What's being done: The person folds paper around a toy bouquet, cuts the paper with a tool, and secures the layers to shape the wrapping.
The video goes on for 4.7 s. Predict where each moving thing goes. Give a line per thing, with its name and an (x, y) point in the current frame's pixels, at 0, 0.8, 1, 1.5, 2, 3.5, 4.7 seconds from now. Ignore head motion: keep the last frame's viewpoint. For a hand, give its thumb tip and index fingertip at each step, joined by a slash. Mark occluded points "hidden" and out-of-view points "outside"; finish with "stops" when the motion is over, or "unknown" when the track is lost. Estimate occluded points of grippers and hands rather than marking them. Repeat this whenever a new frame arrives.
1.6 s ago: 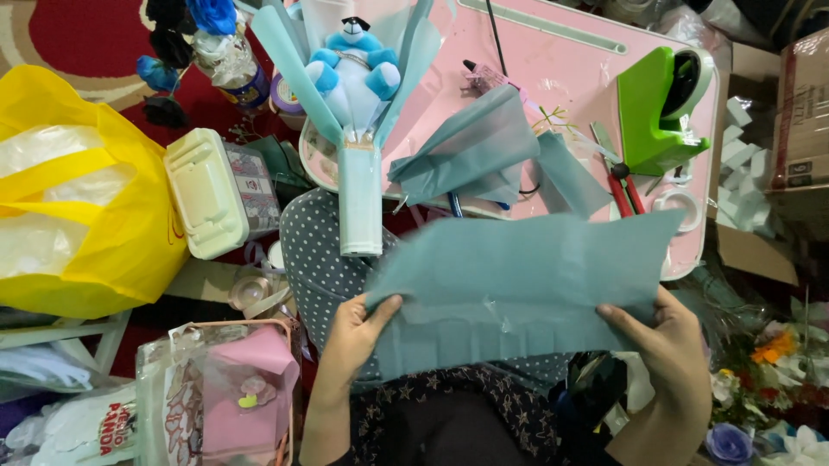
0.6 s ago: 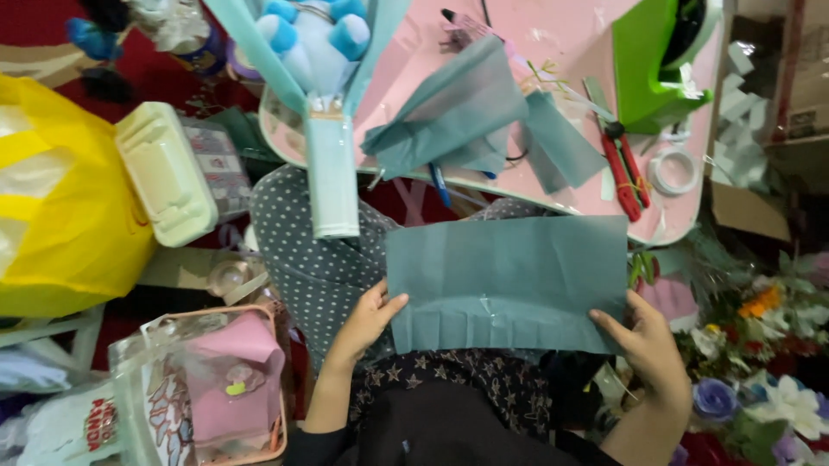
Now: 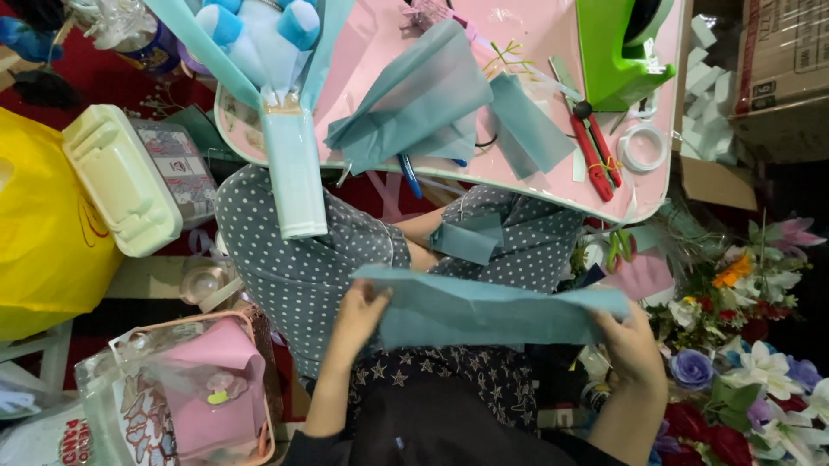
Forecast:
teal wrapping paper sheet: (490, 311) (516, 233) (507, 226) (491, 236) (438, 305) (238, 312) (239, 310)
red utility knife: (588, 149) (588, 149) (588, 149) (588, 149) (588, 149) (588, 149) (517, 198)
left hand: (390, 292)/(389, 269) (470, 204)/(467, 212) (457, 208)/(456, 212) (421, 235)/(436, 228) (358, 208)/(391, 188) (268, 280)/(231, 260) (295, 266)/(252, 246)
right hand: (591, 303)/(584, 295) (617, 266)/(618, 225) (561, 265)/(567, 241) (560, 266)/(566, 247) (548, 270)/(537, 285) (317, 304)/(329, 301) (583, 187)/(608, 165)

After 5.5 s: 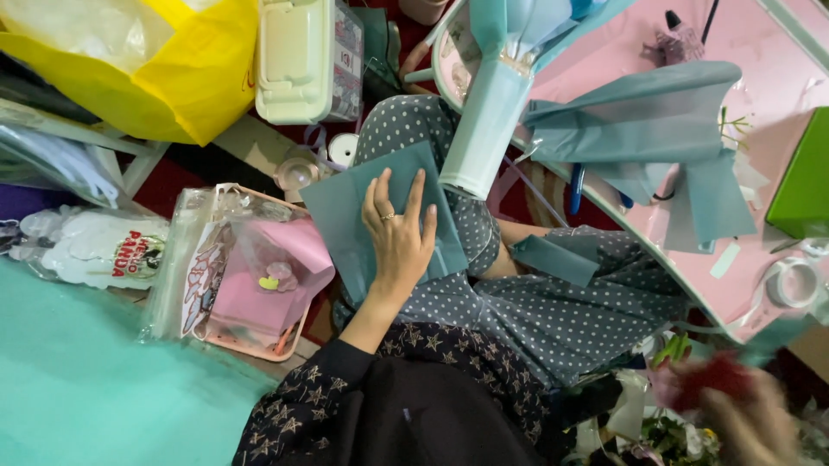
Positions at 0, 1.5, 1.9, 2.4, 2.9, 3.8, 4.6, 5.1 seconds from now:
teal wrapping paper sheet: (382, 223) (371, 220) (365, 223) (354, 227) stops
red utility knife: (712, 379) (475, 293) (486, 296) (472, 282) (476, 282) (480, 270) (462, 214) (453, 191)
left hand: (433, 206)/(421, 173) (433, 209)/(414, 170) (432, 210)/(416, 172) (424, 219)/(396, 176) (423, 213)/(405, 172) (424, 213)/(410, 172) (425, 210)/(387, 175) (425, 214)/(396, 177)
right hand: (706, 395)/(706, 369) (466, 297)/(477, 277) (478, 300)/(483, 281) (465, 283)/(468, 260) (469, 286)/(473, 264) (475, 283)/(478, 263) (446, 221)/(454, 202) (448, 194)/(458, 188)

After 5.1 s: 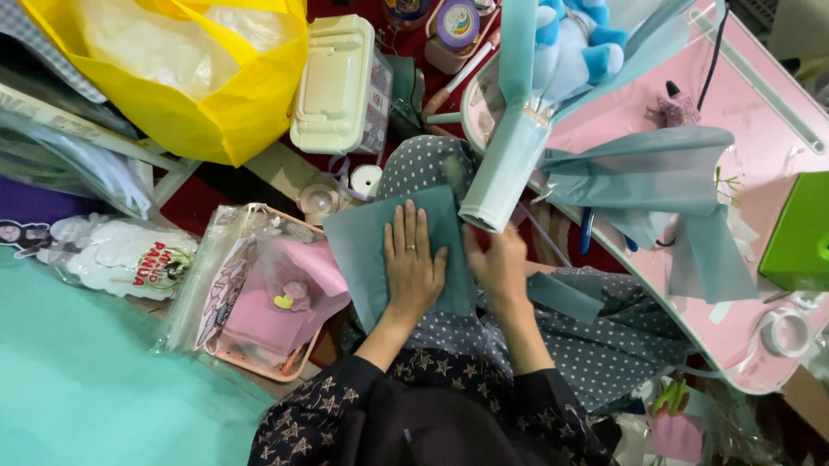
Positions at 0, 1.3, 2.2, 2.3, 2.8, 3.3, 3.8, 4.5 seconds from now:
teal wrapping paper sheet: (396, 255) (499, 310) (662, 353) stops
creased teal wrapping paper sheet: (641, 175) (641, 175) (641, 175) (641, 175) (641, 175) (641, 175) (695, 190) (709, 251)
square teal paper piece: hidden hidden (694, 308) (824, 334) outside outside outside outside
red utility knife: (474, 227) (777, 334) (795, 362) stops
left hand: (446, 246)/(422, 209) (430, 270)/(402, 236) (463, 284)/(475, 259) (452, 270)/(461, 248) (534, 357)/(541, 334) (694, 261)/(709, 235) (677, 203)/(673, 164) (747, 271)/(742, 273)
right hand: (468, 228)/(478, 224) (791, 352)/(826, 334) (697, 333)/(689, 330) outside outside outside (703, 313)/(703, 303) (749, 333)/(730, 333)

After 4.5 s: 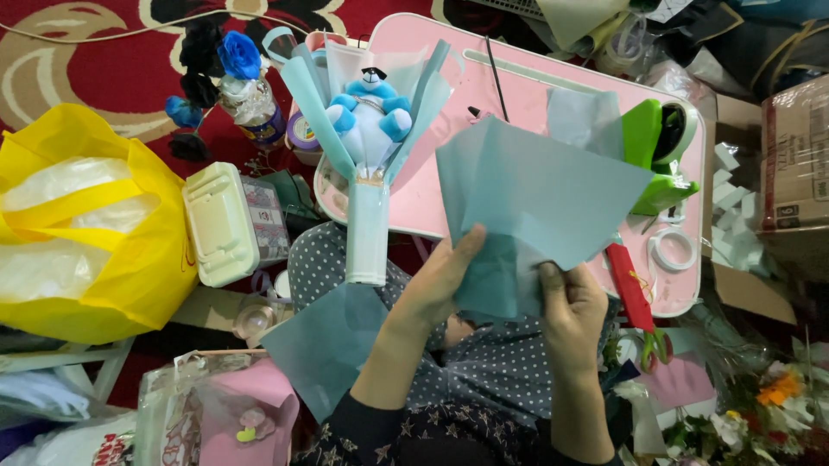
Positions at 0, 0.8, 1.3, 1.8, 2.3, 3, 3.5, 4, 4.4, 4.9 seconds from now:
creased teal wrapping paper sheet: (525, 214) (513, 234) (506, 241) (494, 275) (477, 311) (477, 257) (454, 303) (304, 299) (304, 356) (306, 343)
left hand: (479, 228)/(505, 226) (516, 285)/(523, 287) (504, 293)/(518, 290) (397, 311)/(391, 331) (400, 327)/(390, 242) (402, 261)/(398, 267) (398, 293)/(404, 275) (198, 383)/(213, 372) (216, 404)/(197, 324) (285, 324)/(270, 312)
right hand: (551, 266)/(540, 273) (579, 275)/(570, 280) (580, 268)/(566, 289) (608, 285)/(598, 291) (563, 289)/(541, 276) (551, 300)/(562, 284) (549, 308)/(549, 283) (407, 343)/(398, 350) (361, 335)/(358, 341) (351, 327)/(356, 274)

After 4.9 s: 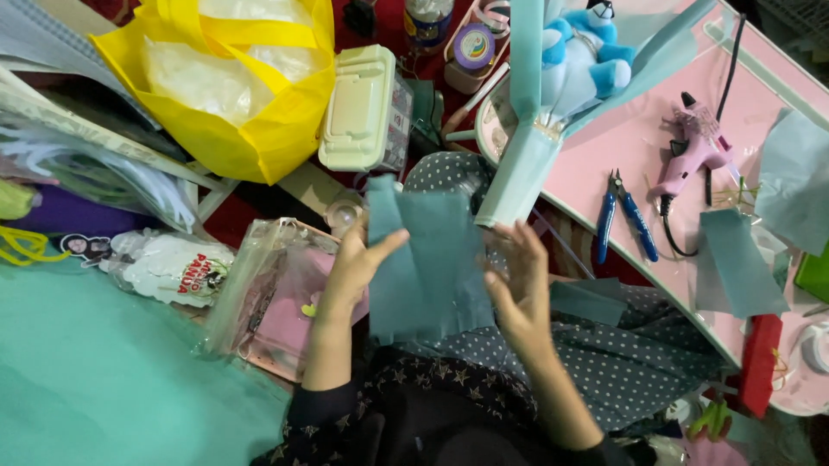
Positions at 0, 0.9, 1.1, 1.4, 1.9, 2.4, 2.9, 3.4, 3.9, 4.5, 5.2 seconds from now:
creased teal wrapping paper sheet: (425, 265) (413, 249) (414, 253) (417, 252) (415, 254) (413, 251) (410, 255) stops
red utility knife: (760, 360) (760, 360) (760, 360) (760, 360) (782, 369) (726, 423) (489, 358) (473, 332) (481, 325) (459, 285) (439, 242)
left hand: (412, 238)/(396, 219) (441, 237)/(424, 208) (438, 239)/(419, 209) (438, 241)/(426, 208) (437, 241)/(427, 208) (434, 237)/(428, 208) (432, 238)/(426, 208) (431, 243)/(419, 211) (429, 245)/(416, 212) stops
right hand: (481, 272)/(511, 221) (448, 277)/(461, 257) (446, 281)/(463, 262) (763, 369)/(806, 390) (754, 381)/(801, 369) (667, 437)/(668, 383) (489, 373)/(488, 338) (468, 345)/(479, 313) (484, 337)/(484, 308) (464, 296)/(463, 272) (446, 250)/(447, 223)

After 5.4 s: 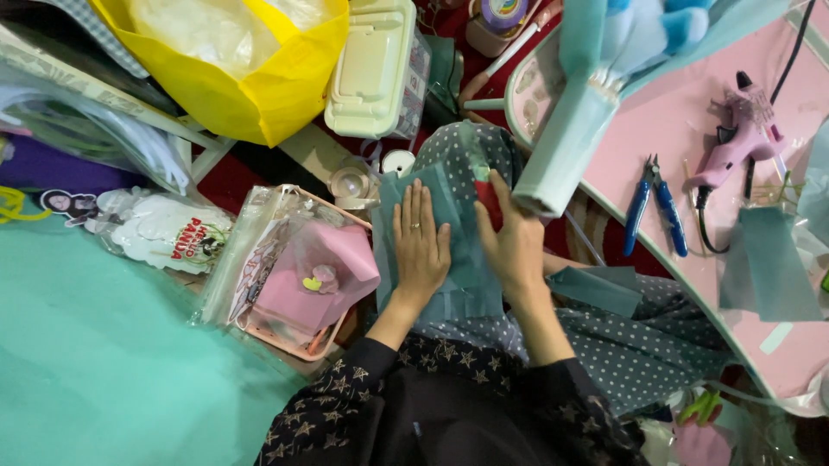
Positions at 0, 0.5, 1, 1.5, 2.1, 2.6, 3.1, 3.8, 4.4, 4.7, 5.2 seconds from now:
creased teal wrapping paper sheet: (421, 230) (421, 236) (429, 239) (440, 244) (449, 248) (419, 233) (478, 272) (633, 323) (613, 328) (635, 335) (612, 375)
small translucent teal paper piece: hidden hidden hidden hidden hidden (674, 336) (803, 370) outside stops
red utility knife: (486, 197) (593, 314) outside (828, 362) outside stops
left hand: (450, 222)/(427, 186) (445, 225)/(433, 189) (447, 227)/(449, 191) (453, 240)/(472, 208) (457, 237)/(462, 200) (422, 227)/(381, 207) (481, 256)/(443, 197) (638, 350)/(657, 319) (600, 299)/(598, 315) (633, 316)/(621, 324) (630, 321)/(633, 323)
right hand: (474, 207)/(483, 176) (574, 333)/(589, 299) (802, 376)/outside (791, 360)/(822, 360) (527, 289)/(549, 258) (645, 334)/(654, 301) unknown

